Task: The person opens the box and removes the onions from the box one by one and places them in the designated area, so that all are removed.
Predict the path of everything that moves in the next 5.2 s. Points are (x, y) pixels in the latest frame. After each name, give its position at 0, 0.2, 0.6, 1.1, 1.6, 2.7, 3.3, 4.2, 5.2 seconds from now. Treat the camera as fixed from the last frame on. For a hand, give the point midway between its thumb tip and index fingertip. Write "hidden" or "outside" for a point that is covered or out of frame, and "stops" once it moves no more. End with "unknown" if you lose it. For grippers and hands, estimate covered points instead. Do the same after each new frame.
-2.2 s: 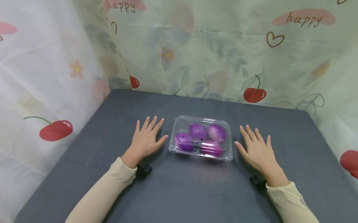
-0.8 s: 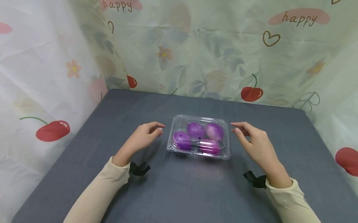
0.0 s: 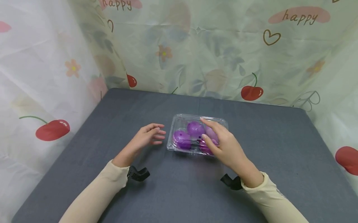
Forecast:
left hand: (163, 127) (165, 130) (169, 132) (170, 134) (170, 134) (171, 136) stops
right hand: (201, 128) (188, 132) (175, 139) (170, 142) (169, 141) (170, 144) (170, 145) (170, 140) (170, 141)

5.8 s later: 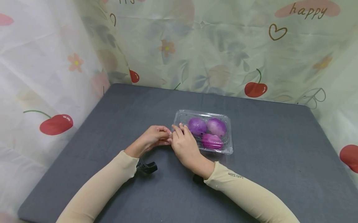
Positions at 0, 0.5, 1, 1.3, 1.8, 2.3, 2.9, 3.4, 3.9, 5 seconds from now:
right hand: (172, 134) (172, 134) (172, 135) (174, 135) (172, 135) (171, 135) (170, 135) (171, 135) (170, 135) (204, 140)

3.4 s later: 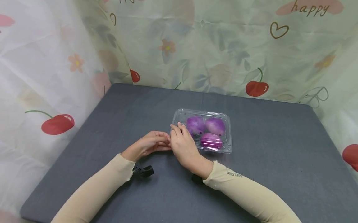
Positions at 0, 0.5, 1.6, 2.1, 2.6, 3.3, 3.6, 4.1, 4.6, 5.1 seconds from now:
right hand: (171, 134) (170, 134) (205, 140) (210, 136) (219, 119) (229, 90) (231, 88) (233, 96) (230, 105) (227, 111)

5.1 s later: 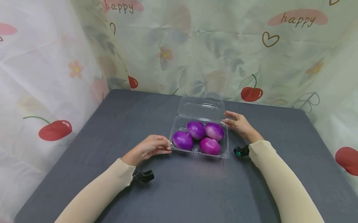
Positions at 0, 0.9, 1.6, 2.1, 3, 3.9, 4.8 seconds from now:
magenta onion: (210, 147) (210, 147) (210, 147) (209, 146) (203, 145) (209, 135) (227, 128)
right hand: (224, 116) (227, 110) (211, 137) (204, 139) (200, 143) (208, 133) (225, 126)

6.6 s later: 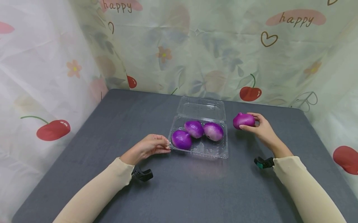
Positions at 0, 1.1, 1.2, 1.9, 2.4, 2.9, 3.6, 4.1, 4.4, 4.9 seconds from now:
right hand: (242, 119) (243, 122) (243, 122) (242, 121) (242, 123) (245, 117) (235, 109) (215, 121) (212, 123) (209, 129)

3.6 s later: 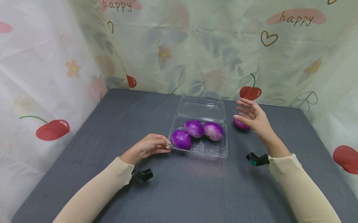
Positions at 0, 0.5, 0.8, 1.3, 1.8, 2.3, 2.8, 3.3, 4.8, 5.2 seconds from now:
purple onion with pale base: (213, 131) (213, 131) (213, 131) (212, 133) (212, 136) (214, 129) (226, 123) (241, 122) (270, 123) (267, 122)
right hand: (235, 108) (216, 120) (213, 122) (209, 128) (209, 132) (212, 126) (223, 120) (237, 119) (264, 118) (263, 120)

